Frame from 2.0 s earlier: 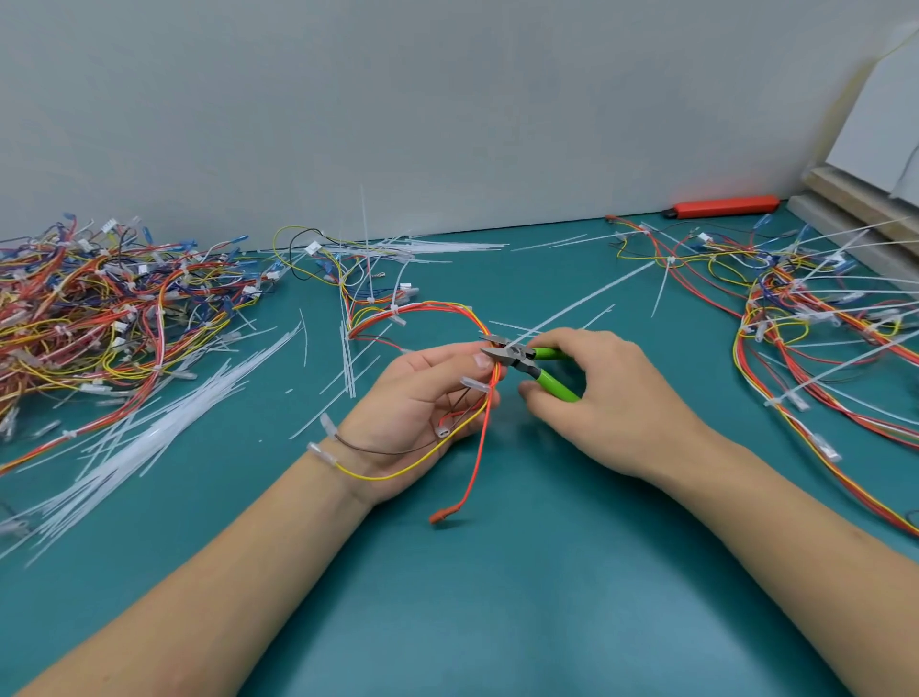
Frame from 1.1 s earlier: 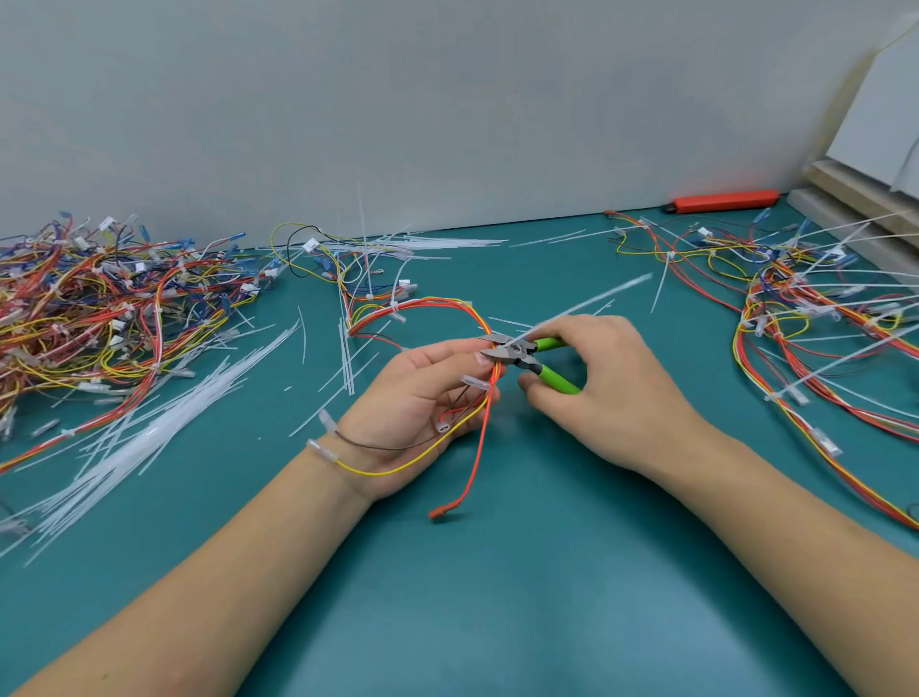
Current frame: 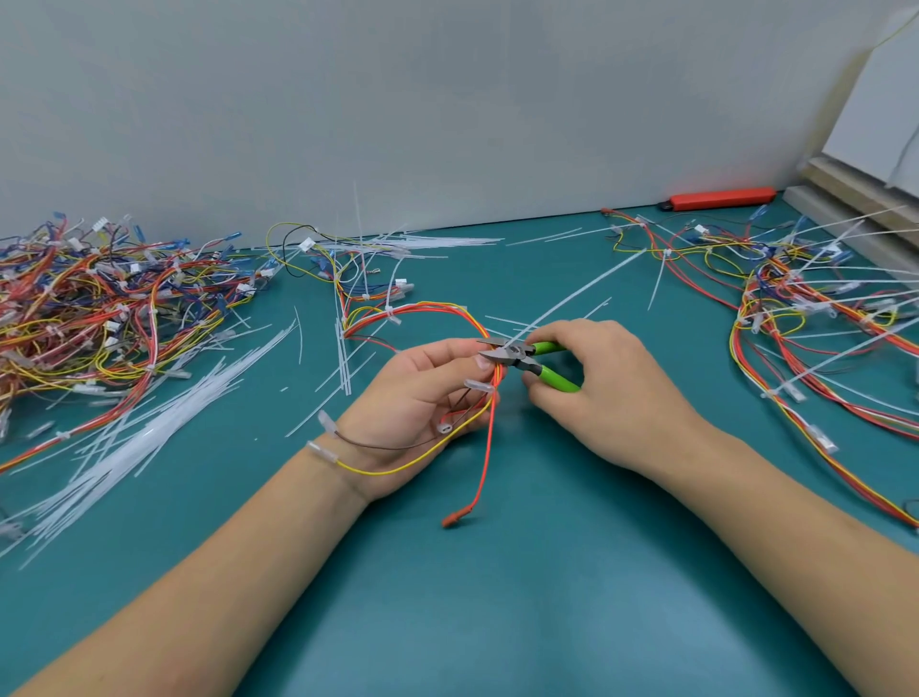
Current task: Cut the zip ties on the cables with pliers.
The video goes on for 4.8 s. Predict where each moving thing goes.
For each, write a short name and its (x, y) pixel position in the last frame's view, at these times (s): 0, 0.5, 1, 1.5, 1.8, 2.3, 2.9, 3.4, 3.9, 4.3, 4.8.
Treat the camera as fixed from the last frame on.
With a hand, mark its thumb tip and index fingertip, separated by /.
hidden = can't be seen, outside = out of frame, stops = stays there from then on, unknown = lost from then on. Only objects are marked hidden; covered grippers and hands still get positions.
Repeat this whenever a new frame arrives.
right hand: (531, 377)/(523, 349) (532, 376)/(562, 385) (529, 377)/(529, 367) (529, 378)/(543, 380) (530, 378)/(527, 365) (528, 372)/(566, 388) (527, 373)/(534, 372) (522, 378)/(539, 377) (527, 376)/(546, 382) (525, 376)/(538, 377) (526, 372)/(549, 381)

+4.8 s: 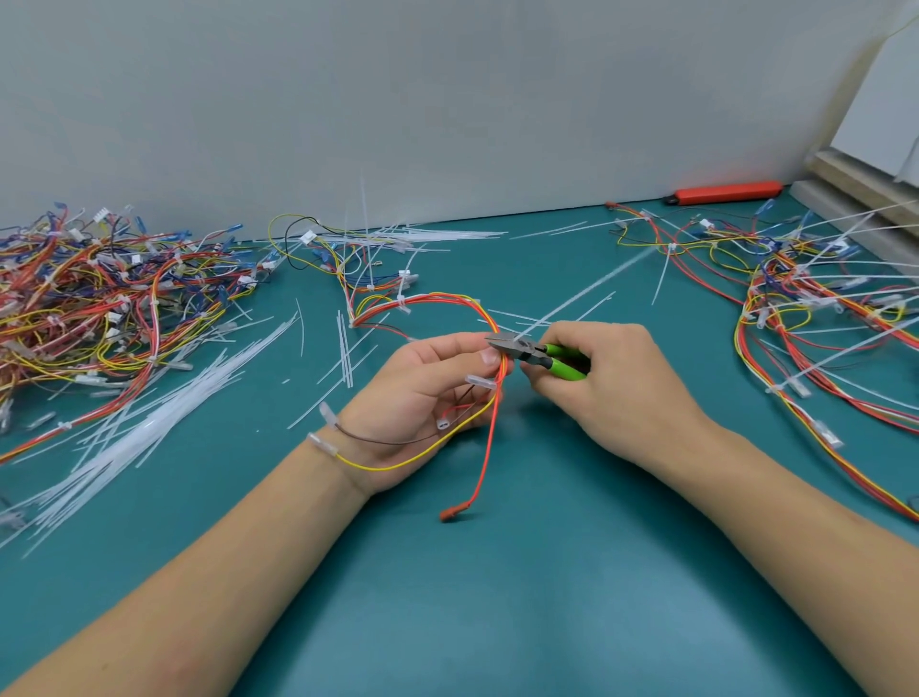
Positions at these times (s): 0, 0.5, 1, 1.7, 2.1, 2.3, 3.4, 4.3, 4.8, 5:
green-handled cutting pliers: (540, 356) (539, 358) (544, 358) (552, 352) (573, 319) (584, 313) (578, 340) (537, 353) (551, 324) (546, 333)
red, orange and yellow wire harness: (431, 297) (431, 297) (432, 299) (433, 297) (432, 297) (435, 297) (477, 338) (470, 315) (471, 326) (480, 333)
left hand: (502, 364)/(517, 357) (500, 360)/(517, 355) (500, 363)/(517, 356) (499, 360)/(513, 352) (502, 363)/(513, 351) (503, 364)/(518, 350) (547, 432)/(556, 430) (461, 317)/(465, 309) (460, 308)/(463, 321) (469, 319)/(473, 324)
right hand: (529, 366)/(552, 374) (533, 370)/(536, 370) (531, 366)/(548, 370) (530, 357)/(565, 378) (546, 324)/(594, 359) (540, 313)/(551, 345) (521, 359)/(527, 360) (488, 366)/(510, 370) (533, 350)/(535, 355) (525, 356)/(529, 349)

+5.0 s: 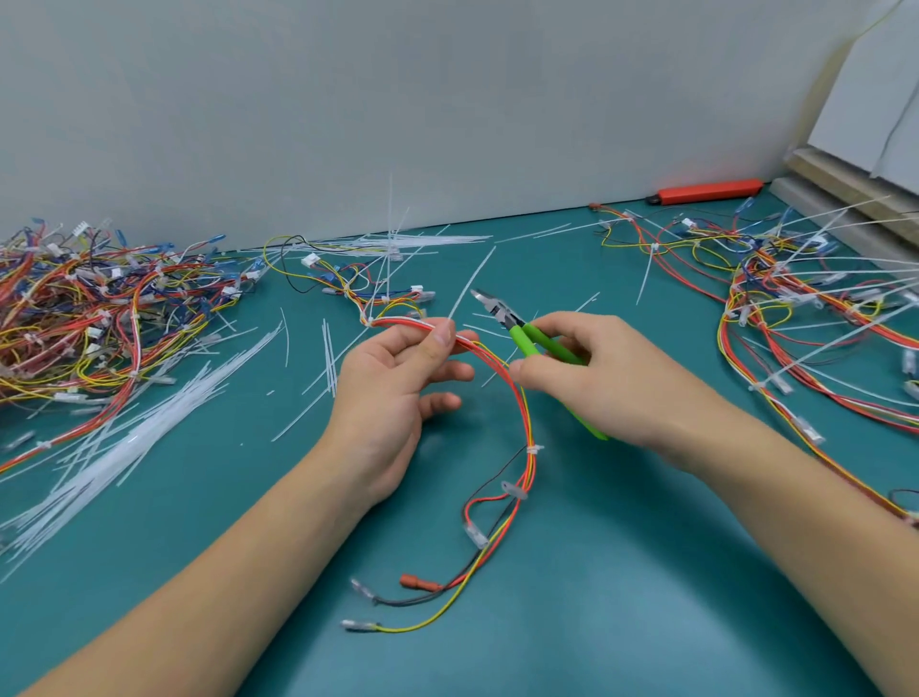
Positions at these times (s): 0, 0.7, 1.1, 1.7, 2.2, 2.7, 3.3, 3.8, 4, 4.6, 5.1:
green-handled cutting pliers: (528, 338) (516, 345) (516, 346) (515, 349) (515, 356) (515, 354) (514, 356) (509, 356) (512, 356) (510, 356) (519, 357)
red, orange and yellow wire harness: (462, 339) (453, 338) (456, 340) (467, 350) (469, 367) (471, 364) (469, 365) (469, 365) (469, 363) (469, 367) (475, 363)
left hand: (451, 326)/(456, 331) (439, 323)/(453, 322) (444, 327)/(462, 330) (455, 347)/(475, 355) (462, 362)/(471, 371) (459, 356)/(475, 362) (460, 356)/(471, 369) (461, 354)/(465, 362) (460, 355)/(467, 363) (463, 357)/(474, 358) (467, 353)/(475, 367)
right hand: (507, 362)/(512, 354) (527, 376)/(504, 349) (523, 377)/(500, 359) (513, 376)/(496, 342) (517, 382)/(493, 347) (509, 376)/(501, 351) (497, 376)/(509, 376) (511, 386)/(503, 343) (513, 380)/(504, 354) (499, 379)/(492, 342) (514, 377)/(518, 362)

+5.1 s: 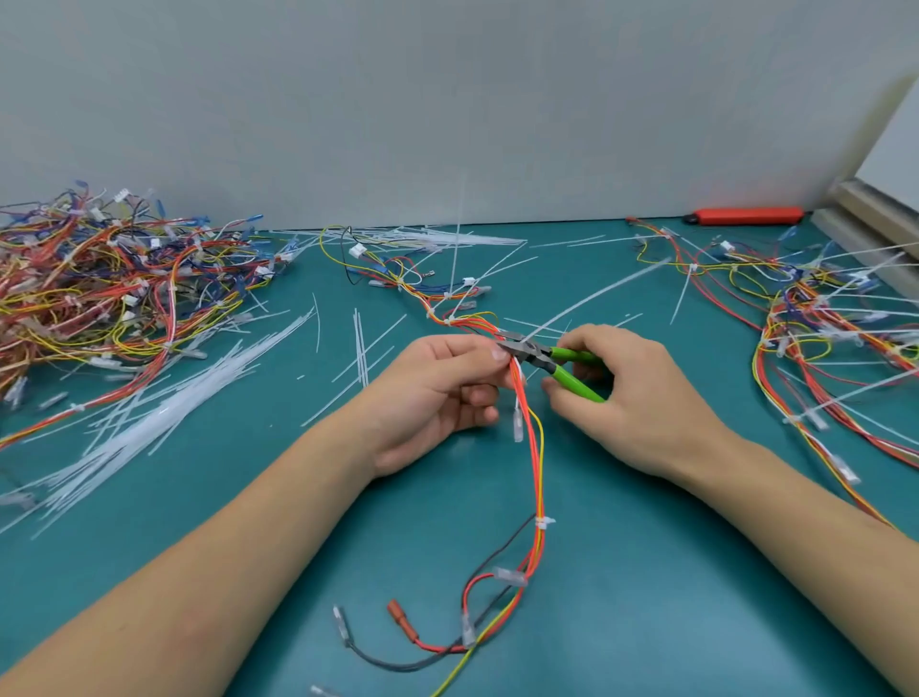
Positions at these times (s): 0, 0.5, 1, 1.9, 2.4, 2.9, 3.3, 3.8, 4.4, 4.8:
right hand: (549, 387)/(554, 372) (553, 394)/(549, 367) (551, 396)/(548, 370) (552, 401)/(544, 369) (558, 398)/(570, 397) (555, 397)/(547, 368) (561, 397)/(574, 397) (558, 401)/(547, 371) (556, 395)/(551, 371) (562, 399)/(546, 362)

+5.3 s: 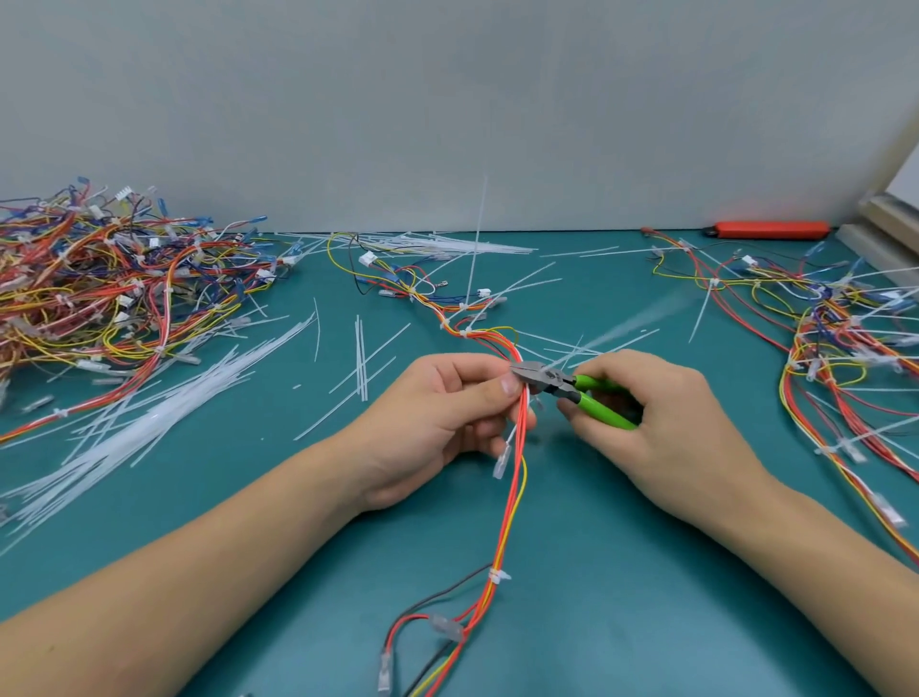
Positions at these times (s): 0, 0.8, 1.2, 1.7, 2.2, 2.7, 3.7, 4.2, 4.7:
right hand: (563, 407)/(571, 401) (561, 409)/(581, 416) (561, 412)/(552, 375) (568, 415)/(568, 404) (568, 415)/(569, 402) (576, 415)/(570, 379) (582, 415)/(570, 363) (585, 414)/(578, 394) (576, 415)/(563, 364)

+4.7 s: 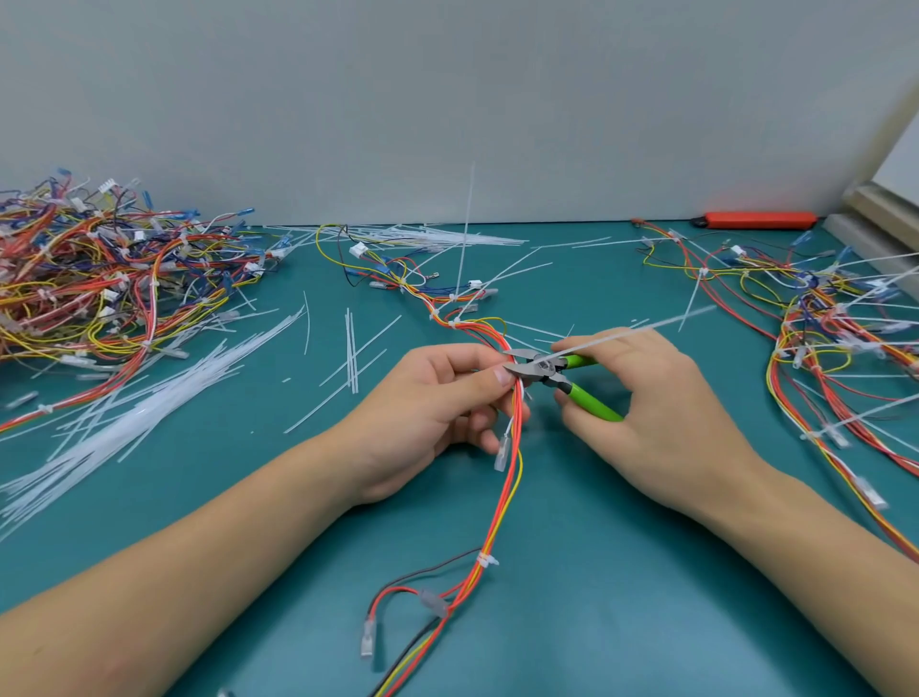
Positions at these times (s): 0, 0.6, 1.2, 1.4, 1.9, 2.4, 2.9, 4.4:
right hand: (565, 405)/(552, 354) (570, 403)/(566, 391) (558, 407)/(543, 366) (555, 407)/(551, 389) (557, 410)/(543, 374) (546, 405)/(567, 408) (561, 409)/(543, 367) (550, 403)/(546, 381)

